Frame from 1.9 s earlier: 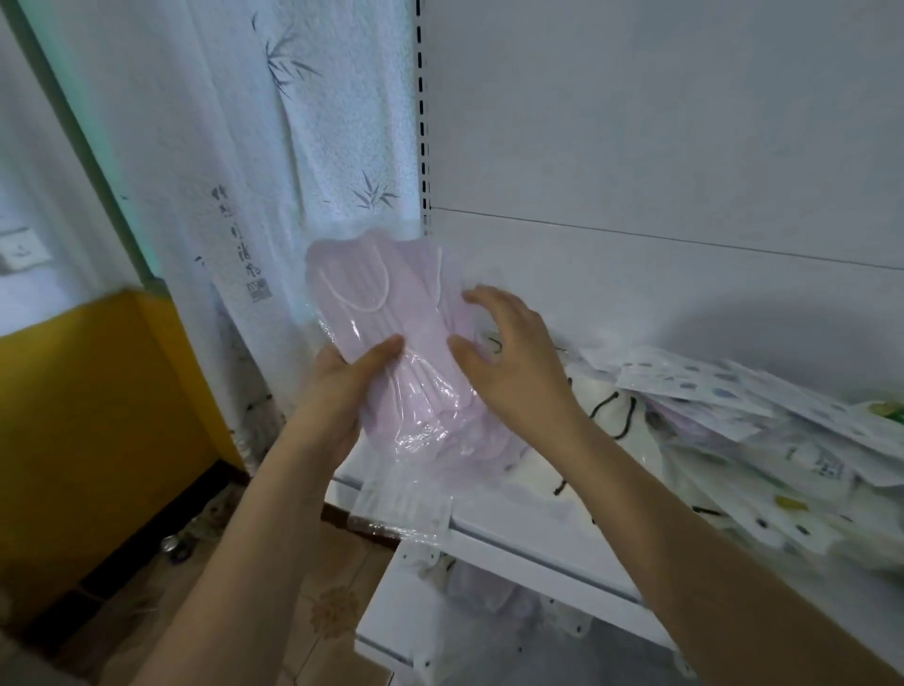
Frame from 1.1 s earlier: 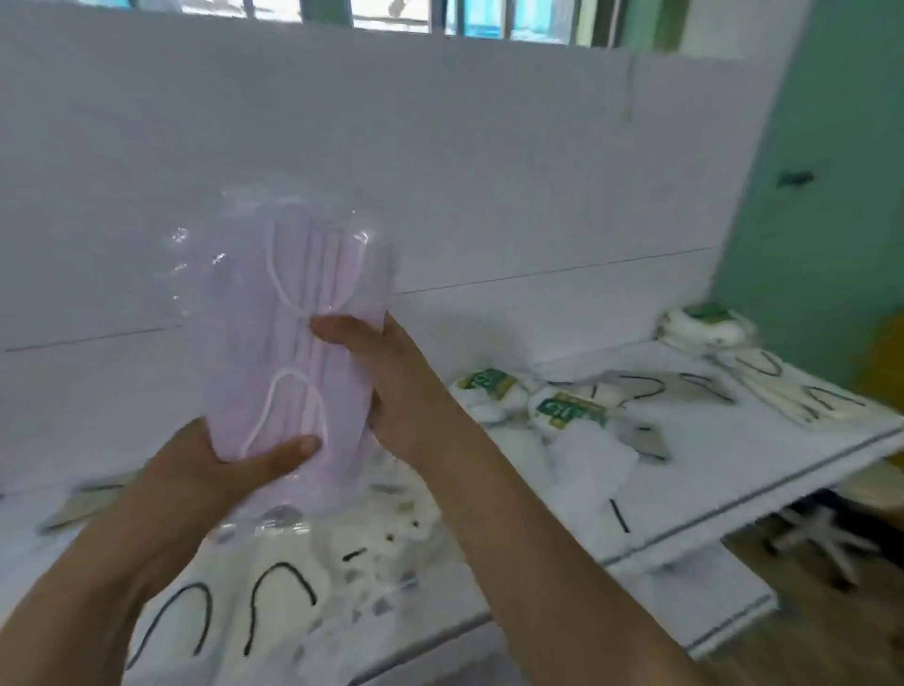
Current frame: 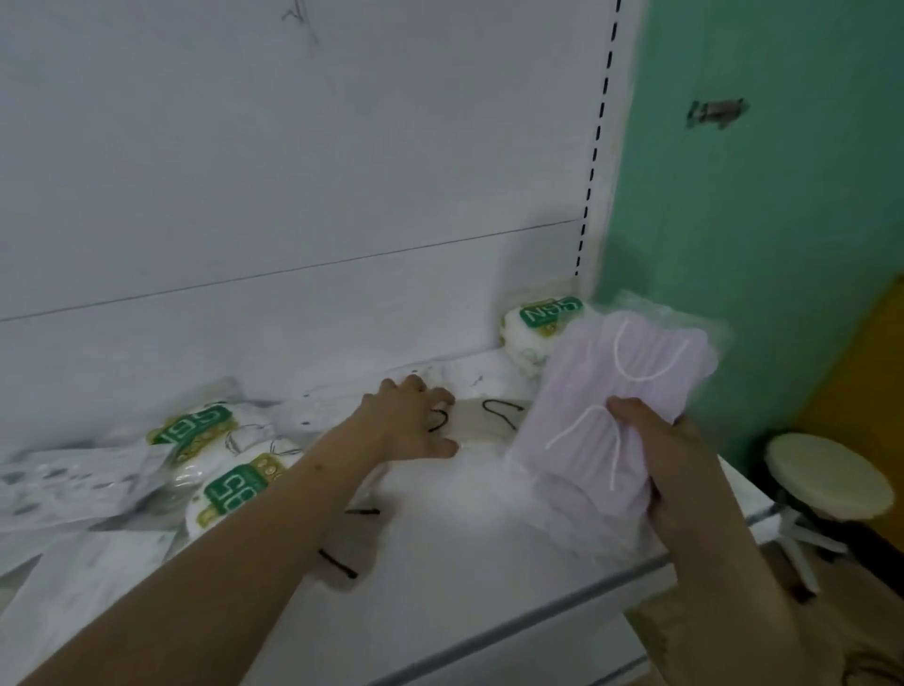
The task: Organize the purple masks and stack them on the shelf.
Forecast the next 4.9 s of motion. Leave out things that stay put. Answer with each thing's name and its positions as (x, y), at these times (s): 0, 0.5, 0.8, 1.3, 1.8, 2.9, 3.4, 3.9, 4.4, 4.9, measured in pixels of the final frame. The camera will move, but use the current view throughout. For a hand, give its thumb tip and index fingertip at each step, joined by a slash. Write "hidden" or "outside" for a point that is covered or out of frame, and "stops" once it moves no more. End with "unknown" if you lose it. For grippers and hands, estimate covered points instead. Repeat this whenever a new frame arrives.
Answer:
stack of purple masks: (610, 417) (609, 325) (582, 342) (578, 383) (531, 374) (493, 413) (599, 343) (480, 381) (480, 397) (474, 401)
gray mask with black loops: hidden hidden (439, 421) (405, 368) (356, 378) (285, 451) stops
gray mask with black loops: (477, 417) (435, 506) (425, 517) (425, 517) (425, 517) (425, 517) (456, 531) (359, 593) (316, 573) (316, 573)
printed white mask: hidden (462, 460) (462, 460) (462, 460) hidden hidden hidden (416, 516) (407, 523) (398, 530)
left hand: (454, 447)/(450, 394) (370, 531)/(419, 453) (455, 442)/(446, 386) (405, 373)/(387, 374) (334, 312)/(325, 300) (443, 461)/(477, 422) (495, 446)/(482, 403) (397, 519)/(418, 486) (495, 480)/(468, 393) (329, 531)/(235, 448)
right hand: (606, 401)/(613, 391) (599, 303)/(602, 292) (572, 327)/(576, 315) (571, 357)/(573, 344) (528, 352)/(531, 331) (544, 320)/(483, 348) (593, 322)/(593, 311) (469, 364)/(473, 350) (473, 377)/(505, 330) (324, 463)/(352, 420)

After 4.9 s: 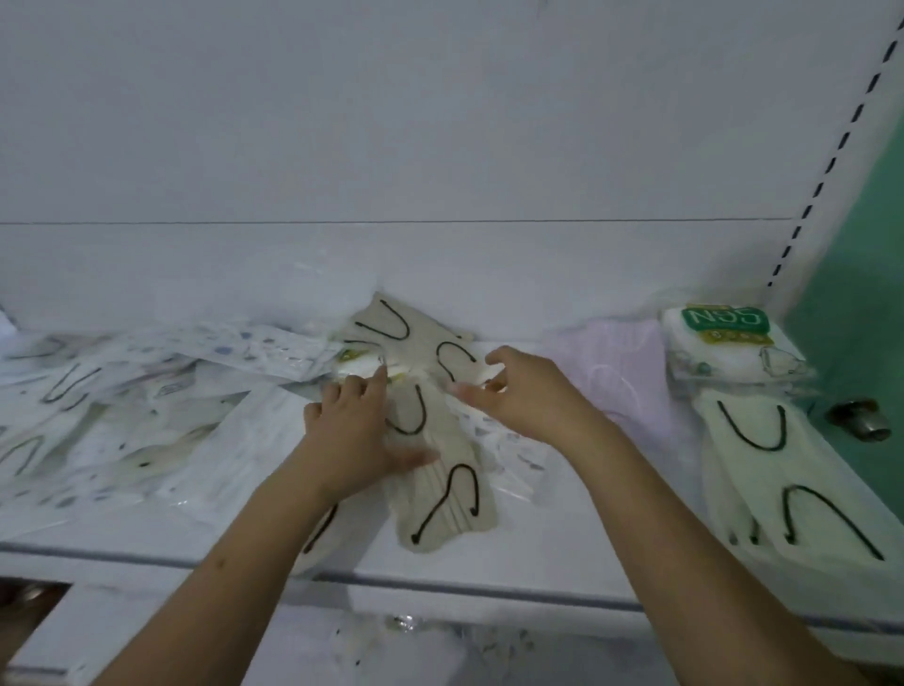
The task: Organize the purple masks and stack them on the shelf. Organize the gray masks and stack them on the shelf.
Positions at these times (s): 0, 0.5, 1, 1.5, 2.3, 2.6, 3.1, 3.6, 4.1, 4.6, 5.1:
gray mask with black loops: (417, 339) (417, 339) (179, 334) (239, 293) (201, 323) (248, 392) (257, 412) (244, 374) (181, 365) hidden hidden
gray mask with black loops: (431, 464) (382, 341) (364, 306) (263, 266) hidden hidden hidden hidden hidden hidden hidden
gray mask with black loops: (436, 482) (436, 482) (436, 482) (436, 482) (436, 482) (425, 469) (477, 360) (369, 381) (326, 372) (499, 389) (531, 380)
left hand: (439, 449)/(384, 359) (388, 358)/(345, 338) (228, 345)/(227, 341) (300, 296)/(305, 312) (274, 326)/(283, 331) (267, 392)/(277, 385) (272, 397)/(276, 377) (352, 357)/(367, 352) (290, 358)/(294, 338) (506, 433)/(504, 379) (510, 430)/(493, 442)
right hand: (451, 388)/(481, 364) (454, 317)/(452, 317) (423, 342)/(426, 354) (331, 338)/(320, 341) (290, 412)/(282, 373) (406, 489)/(441, 461) (521, 312)/(536, 335) (378, 426)/(395, 435) (392, 426)/(388, 430) (492, 374)/(514, 335) (552, 353)/(549, 343)

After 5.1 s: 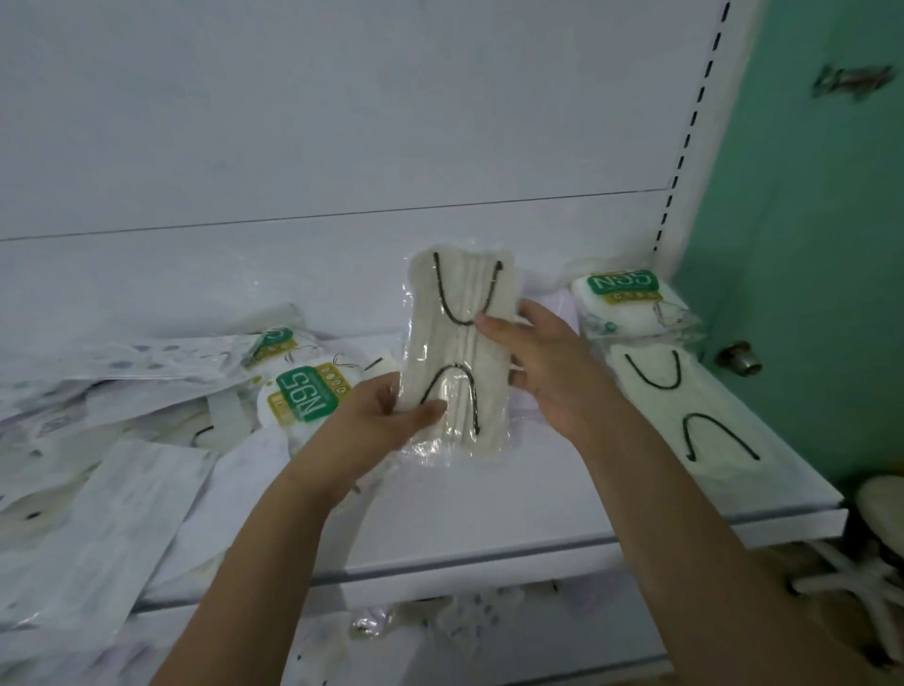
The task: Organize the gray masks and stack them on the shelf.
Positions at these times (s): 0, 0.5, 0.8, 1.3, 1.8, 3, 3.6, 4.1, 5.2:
gray mask with black loops: (459, 351) (438, 332) (417, 368) stops
N95 mask pack: (311, 393) (346, 400) (314, 399) (341, 398) stops
cream mask with black loops: (356, 370) (356, 370) (356, 370) (213, 314) (70, 217) (151, 340) (151, 340) (88, 328) outside
single purple mask: hidden hidden hidden hidden outside (84, 223) (505, 340) (477, 342) hidden
plain white wrapped mask: (113, 530) (113, 530) (113, 530) (113, 530) (113, 530) (113, 530) (113, 530) (215, 473) (335, 359)
left hand: (446, 404)/(431, 419) (372, 410)/(356, 363) (327, 398)/(313, 350) (228, 457)/(239, 414) (180, 412)/(208, 382) (95, 224)/(119, 226) (334, 407)/(332, 359) (149, 308)/(168, 320) outside
right hand: (476, 324)/(473, 316) (458, 330)/(468, 308) (382, 337)/(372, 317) (342, 328)/(346, 322) (297, 188)/(330, 149) (278, 319)/(307, 302) (515, 332)/(560, 311) (222, 448)/(242, 424) (176, 437)/(209, 434)

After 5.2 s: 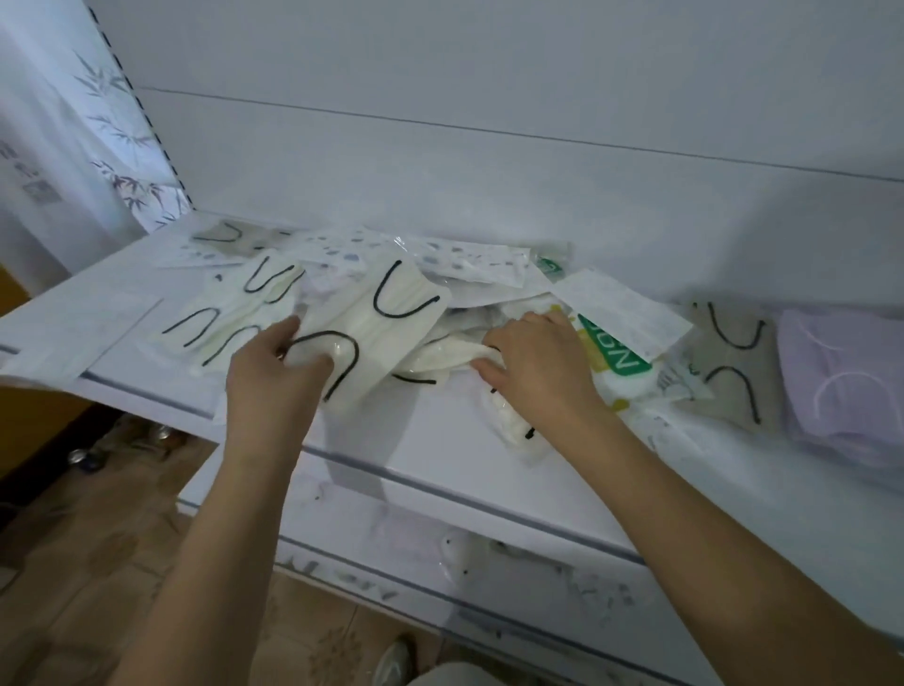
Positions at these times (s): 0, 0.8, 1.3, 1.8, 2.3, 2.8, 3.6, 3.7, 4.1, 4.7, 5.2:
cream mask with black loops: (370, 328) (235, 283) (173, 182) (359, 149) hidden hidden hidden hidden hidden hidden hidden
bunch of cream masks: (452, 356) (349, 278) (339, 270) (452, 255) (455, 254) (367, 275) (193, 347) (175, 352) (164, 365) (212, 297) (234, 222)
cream mask with black loops: (520, 427) (520, 427) (520, 427) (520, 427) (520, 427) (431, 434) (117, 446) (103, 460) (78, 481) (128, 384) hidden
cream mask with black loops: hidden hidden hidden hidden hidden hidden hidden hidden (347, 339) (372, 193) (297, 270)
left hand: (327, 353)/(314, 321) (380, 287)/(363, 278) (351, 277)/(336, 240) (396, 186)/(425, 204) (460, 229)/(455, 229) (371, 255)/(359, 241) (193, 350)/(186, 330) (172, 358)/(168, 333) (169, 375)/(163, 353) (208, 289)/(196, 262) (300, 236)/(293, 209)
right hand: (470, 351)/(489, 356) (406, 298)/(404, 315) (409, 321)/(463, 259) (477, 253)/(483, 243) (477, 231)/(480, 235) (442, 439)/(454, 411) (375, 403)/(342, 401) (349, 384)/(337, 353) (357, 361)/(393, 292) (371, 104)/(424, 85) (273, 134)/(249, 196)

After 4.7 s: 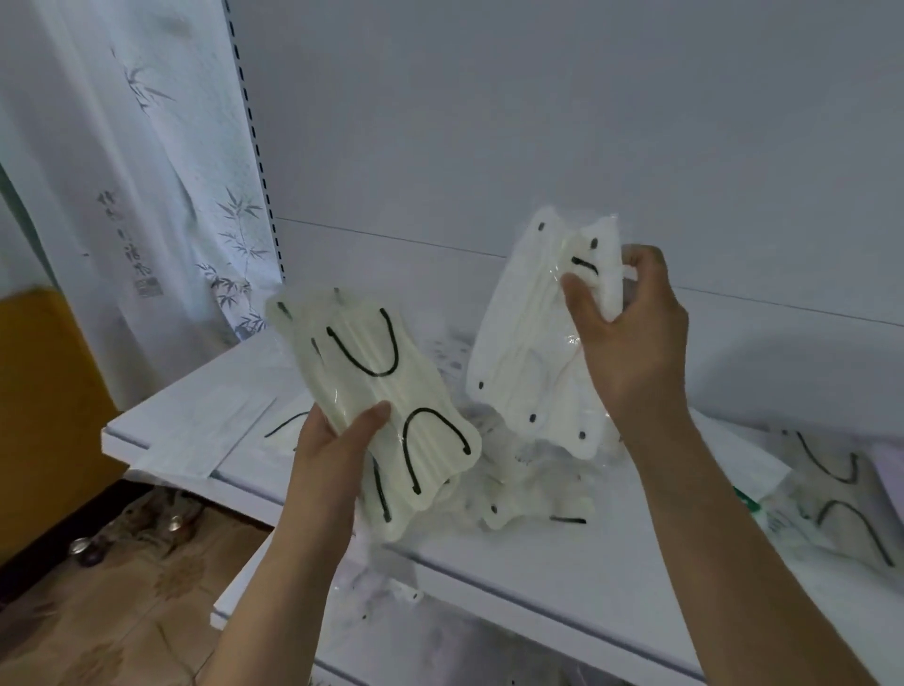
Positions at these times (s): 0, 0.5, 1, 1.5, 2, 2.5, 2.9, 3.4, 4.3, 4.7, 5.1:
bunch of cream masks: (388, 410) (433, 352) (444, 377) (495, 345) (480, 366) (487, 376) (496, 365) (484, 374) (479, 353) (480, 346) (656, 416)
cream mask with black loops: (548, 332) (474, 392) hidden hidden hidden hidden hidden hidden hidden hidden hidden
cream mask with black loops: (367, 428) (367, 428) (364, 423) (361, 417) (334, 336) (480, 360) (488, 353) (476, 356) hidden hidden hidden
cream mask with black loops: (350, 405) (350, 405) (350, 405) (350, 405) (350, 405) (350, 405) (350, 405) (378, 390) (471, 331) (488, 331) (678, 411)
left hand: (383, 402)/(372, 377) (476, 362)/(456, 335) (440, 368)/(447, 354) (372, 443)/(339, 396) (320, 358)/(328, 345) (430, 374)/(439, 360) (324, 385)/(328, 385) (393, 426)/(368, 411) (494, 408)/(482, 372) (468, 369)/(424, 327) (632, 415)/(628, 410)
right hand: (566, 270)/(601, 256) (505, 294)/(435, 327) (449, 372)/(463, 335) (498, 325)/(503, 331) (485, 347)/(493, 344) (472, 355)/(484, 347) (491, 352)/(502, 346) (482, 355)/(493, 347) (529, 315)/(476, 335) (496, 334)/(493, 328) (677, 385)/(678, 371)

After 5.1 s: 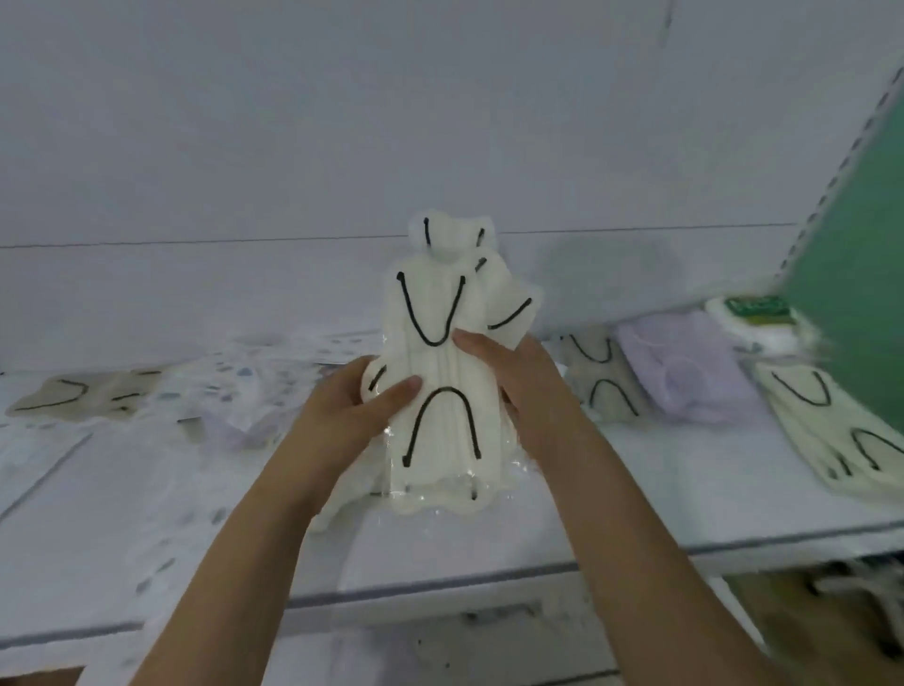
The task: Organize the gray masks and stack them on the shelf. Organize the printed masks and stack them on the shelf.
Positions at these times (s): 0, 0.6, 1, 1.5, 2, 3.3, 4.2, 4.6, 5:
N95 mask pack: (508, 413) (508, 413) (508, 413) (508, 413) (546, 420) (526, 409) (530, 415) (542, 423) (547, 388)
bunch of cream masks: (445, 371) (633, 404) (815, 405) (819, 419) stops
plain white wrapped mask: (502, 365) (502, 365) (502, 365) (502, 365) (543, 379) hidden hidden hidden hidden
left hand: (418, 378)/(419, 373) (638, 469)/(596, 413) (823, 407)/(814, 425) (729, 397)/(726, 377) (552, 402)/(567, 386) (567, 507)/(549, 485) (562, 458)/(529, 397) (529, 449)/(538, 418) (450, 400)/(450, 387)
right hand: (451, 336)/(454, 321) (629, 398)/(669, 341) (822, 351)/(817, 338) (844, 357)/(903, 331) (607, 350)/(597, 351) (616, 420)/(601, 435) (727, 433)/(759, 397) (562, 357)/(569, 369) (581, 356)/(588, 354)

